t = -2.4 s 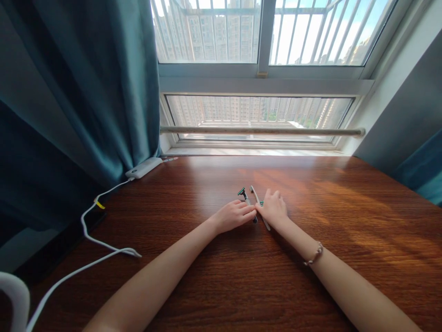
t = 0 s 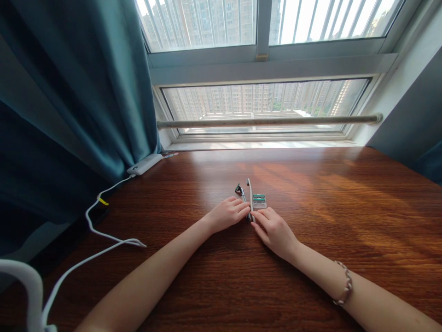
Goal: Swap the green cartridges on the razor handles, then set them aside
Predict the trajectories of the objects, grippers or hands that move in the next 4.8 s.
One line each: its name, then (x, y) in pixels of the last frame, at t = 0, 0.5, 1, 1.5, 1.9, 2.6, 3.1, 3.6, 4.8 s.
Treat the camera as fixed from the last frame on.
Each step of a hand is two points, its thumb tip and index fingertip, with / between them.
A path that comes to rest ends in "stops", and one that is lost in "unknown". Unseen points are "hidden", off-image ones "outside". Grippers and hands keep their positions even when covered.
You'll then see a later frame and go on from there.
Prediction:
black and silver razor handle: (244, 200) (243, 199) (243, 199) (245, 199) (246, 199) (252, 202) (249, 215) (242, 208) (251, 209)
green razor cartridge: (238, 188) (237, 187) (239, 188) (241, 185) (241, 186) (250, 181) (254, 187) (252, 185) (264, 201)
left hand: (247, 214)/(248, 213) (246, 213)/(248, 212) (246, 213)/(249, 211) (245, 215)/(252, 212) (246, 218)/(253, 214) (250, 223)/(262, 218) (252, 206)/(258, 205) (250, 199)/(253, 202) (253, 201)/(248, 221)
right hand: (255, 224)/(249, 216) (256, 225)/(249, 222) (256, 225)/(250, 223) (256, 224)/(251, 223) (256, 221)/(252, 219) (255, 221)/(249, 216) (249, 233)/(241, 229) (264, 209)/(266, 220) (264, 213)/(258, 193)

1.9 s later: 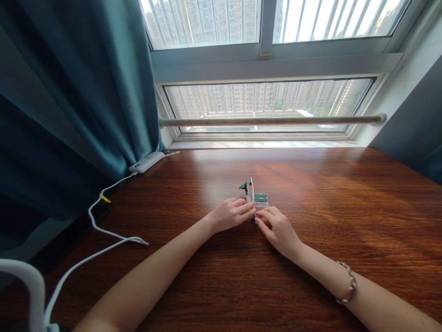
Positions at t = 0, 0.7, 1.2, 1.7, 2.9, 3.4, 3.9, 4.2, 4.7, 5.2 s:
black and silver razor handle: (248, 198) (255, 200) (251, 214) (245, 206) (254, 206) (254, 206) (250, 206) (238, 201) (233, 194) (231, 195)
green razor cartridge: (243, 185) (253, 180) (258, 186) (255, 184) (267, 200) (269, 199) (271, 192) stops
left hand: (248, 217)/(255, 213) (253, 221)/(265, 217) (256, 205)/(261, 204) (253, 198)/(256, 201) (257, 200)/(251, 220) (257, 201)/(249, 221) (251, 196)/(253, 215) (239, 187)/(247, 195) (240, 190)/(242, 190) (236, 193)/(233, 192)
right hand: (258, 220)/(255, 218) (257, 220)/(251, 215) (253, 232)/(244, 228) (267, 208)/(269, 219) (268, 212)/(261, 192) (270, 210)/(264, 191) (274, 203)/(267, 187) (273, 198)/(266, 187) (274, 196)/(266, 188) (273, 197)/(266, 191)

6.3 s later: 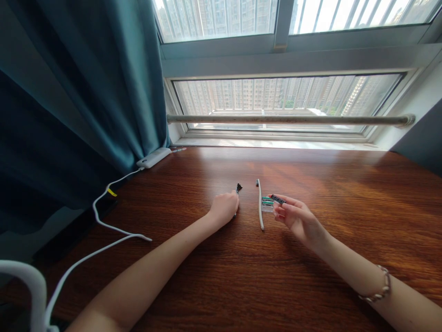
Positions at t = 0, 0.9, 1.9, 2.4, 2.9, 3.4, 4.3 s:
green razor cartridge: (277, 199) (268, 210) (271, 216) (254, 196) (264, 207) (266, 213) (275, 230)
left hand: (238, 196)/(234, 198) (270, 221)/(270, 201) (271, 227)/(272, 211) (251, 196)/(255, 193) (265, 213)/(264, 201) (271, 223)/(268, 209) (277, 230)/(284, 239)
right hand: (283, 206)/(275, 197) (269, 222)/(267, 203) (269, 225)/(269, 206) (266, 224)/(261, 218) (268, 219)/(265, 207) (268, 226)/(266, 212) (277, 242)/(273, 218)

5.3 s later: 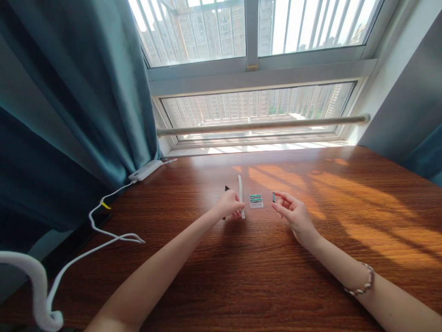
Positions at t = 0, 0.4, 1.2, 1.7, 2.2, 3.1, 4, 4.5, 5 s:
green razor cartridge: (274, 197) (271, 198) (269, 203) (269, 212) (269, 213) (268, 210) stops
white toothbrush: (241, 196) (246, 206) (239, 228) (242, 235) (241, 236) (242, 237) (241, 236) (240, 234) (243, 239)
left hand: (246, 208)/(242, 209) (242, 228)/(240, 222) (243, 226)/(246, 235) (245, 230)/(244, 246) (245, 230)/(244, 245) (245, 230)/(244, 245) (245, 229)/(244, 245) (245, 230)/(243, 245) (247, 232)/(245, 248)
right hand: (272, 204)/(273, 194) (273, 205)/(270, 196) (272, 212)/(266, 200) (272, 218)/(261, 208) (271, 219)/(261, 208) (270, 216)/(261, 207) stops

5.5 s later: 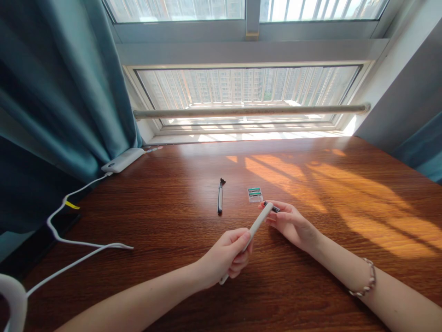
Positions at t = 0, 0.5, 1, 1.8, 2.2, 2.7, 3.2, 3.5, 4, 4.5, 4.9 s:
right hand: (275, 215)/(265, 205) (275, 217)/(265, 205) (277, 213)/(268, 201) (276, 213)/(269, 199) (272, 216)/(268, 198) (272, 215)/(269, 196) (272, 216)/(268, 196) (272, 219)/(268, 198) (274, 221)/(269, 199) (270, 220)/(268, 200) (270, 223)/(265, 202)

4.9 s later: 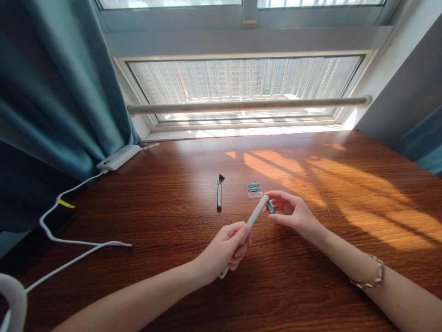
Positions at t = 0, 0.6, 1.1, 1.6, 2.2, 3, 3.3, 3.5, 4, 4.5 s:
right hand: (269, 218)/(264, 197) (270, 215)/(265, 195) (269, 217)/(263, 198) (269, 215)/(263, 196) (269, 213)/(266, 195) stops

